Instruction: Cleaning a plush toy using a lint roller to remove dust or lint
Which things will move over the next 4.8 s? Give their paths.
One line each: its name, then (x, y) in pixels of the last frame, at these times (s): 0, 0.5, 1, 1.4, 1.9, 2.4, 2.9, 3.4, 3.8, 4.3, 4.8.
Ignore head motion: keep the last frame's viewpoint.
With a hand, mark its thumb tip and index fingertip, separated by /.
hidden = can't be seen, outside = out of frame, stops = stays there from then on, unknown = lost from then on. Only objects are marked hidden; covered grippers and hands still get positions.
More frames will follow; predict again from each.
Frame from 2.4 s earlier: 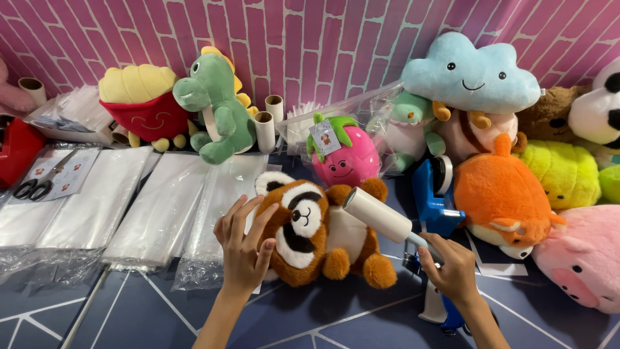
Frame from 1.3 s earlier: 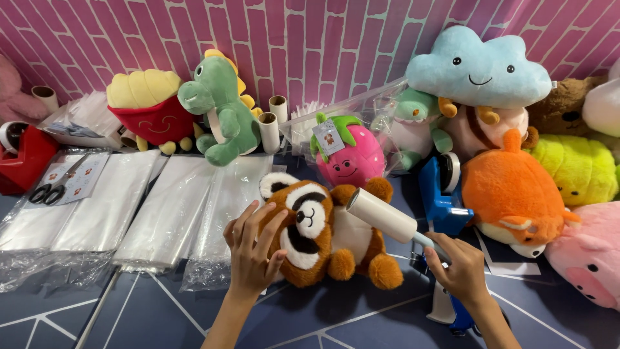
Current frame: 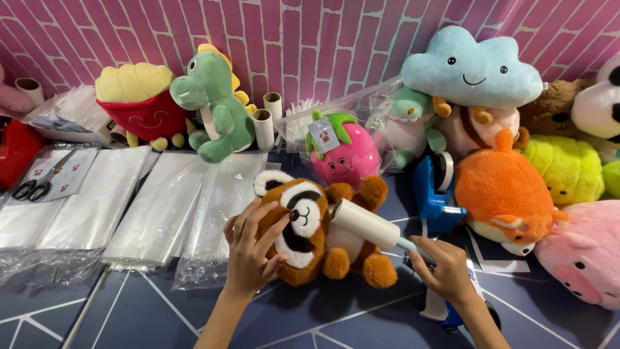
brown red panda plush toy: (321, 229) (320, 229) (320, 226) (321, 227) (320, 228) (320, 231) (329, 248) (328, 243) (309, 225) stops
white lint roller with light blue handle: (374, 228) (385, 216) (372, 233) (373, 233) (387, 211) (389, 211) (387, 230) (384, 234) (374, 231) (373, 234) (371, 236)
left hand: (288, 258)/(289, 217) (285, 248)/(282, 209) (295, 250)/(286, 211) (306, 245)/(288, 210) (265, 235)/(262, 198) (277, 222)/(255, 192) (290, 258)/(277, 219) (287, 246)/(273, 211) (267, 241)/(251, 198) stops
right hand: (412, 252)/(410, 240) (419, 244)/(415, 236) (410, 253)/(407, 243) (411, 252)/(407, 248) (422, 243)/(415, 237) (423, 243)/(418, 237) (424, 251)/(417, 251) (421, 253)/(423, 259) (412, 249)/(418, 256) stops

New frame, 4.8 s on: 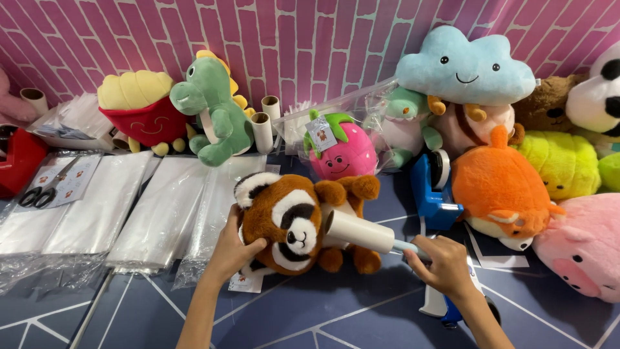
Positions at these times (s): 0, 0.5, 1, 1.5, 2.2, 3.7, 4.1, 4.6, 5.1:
white lint roller with light blue handle: (369, 235) (384, 220) (372, 231) (367, 230) (364, 229) (368, 228) (369, 229) (380, 224) (366, 234)
left hand: (266, 239)/(249, 201) (266, 236)/(249, 198) (263, 235)/(249, 198) (263, 236)/(247, 199) (265, 238)/(250, 201) (268, 225)/(228, 186) (272, 242)/(237, 193) (282, 249)/(257, 198) (290, 248)/(269, 203)
right hand: (408, 249)/(416, 254) (420, 240)/(435, 251) (409, 250)/(417, 254) (403, 247)/(413, 249) (402, 249)/(414, 254) (403, 251)/(409, 246) (406, 251)/(411, 253) (414, 248)/(417, 248) (403, 252)/(410, 253)

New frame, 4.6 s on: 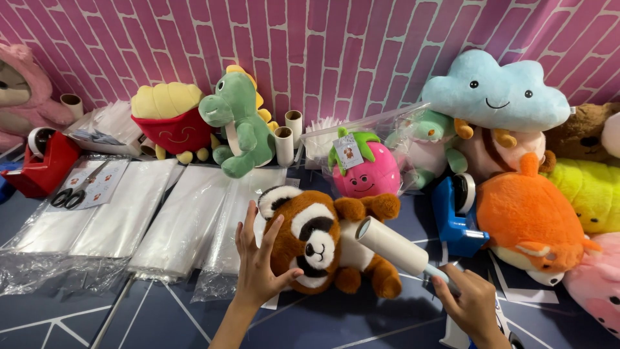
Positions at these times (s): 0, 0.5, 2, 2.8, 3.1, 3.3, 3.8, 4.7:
white lint roller with light blue handle: (401, 250) (386, 259) (399, 256) (382, 253) (384, 253) (383, 241) (393, 238) (398, 247)
left hand: (303, 272)/(282, 219) (311, 271)/(293, 224) stops
right hand: (436, 278)/(439, 278) (425, 281)/(432, 283) (436, 279)/(444, 284) (419, 278)/(432, 284) (420, 279)/(431, 282) (417, 272)/(432, 274) (423, 274)/(435, 280) (427, 284)/(439, 289)

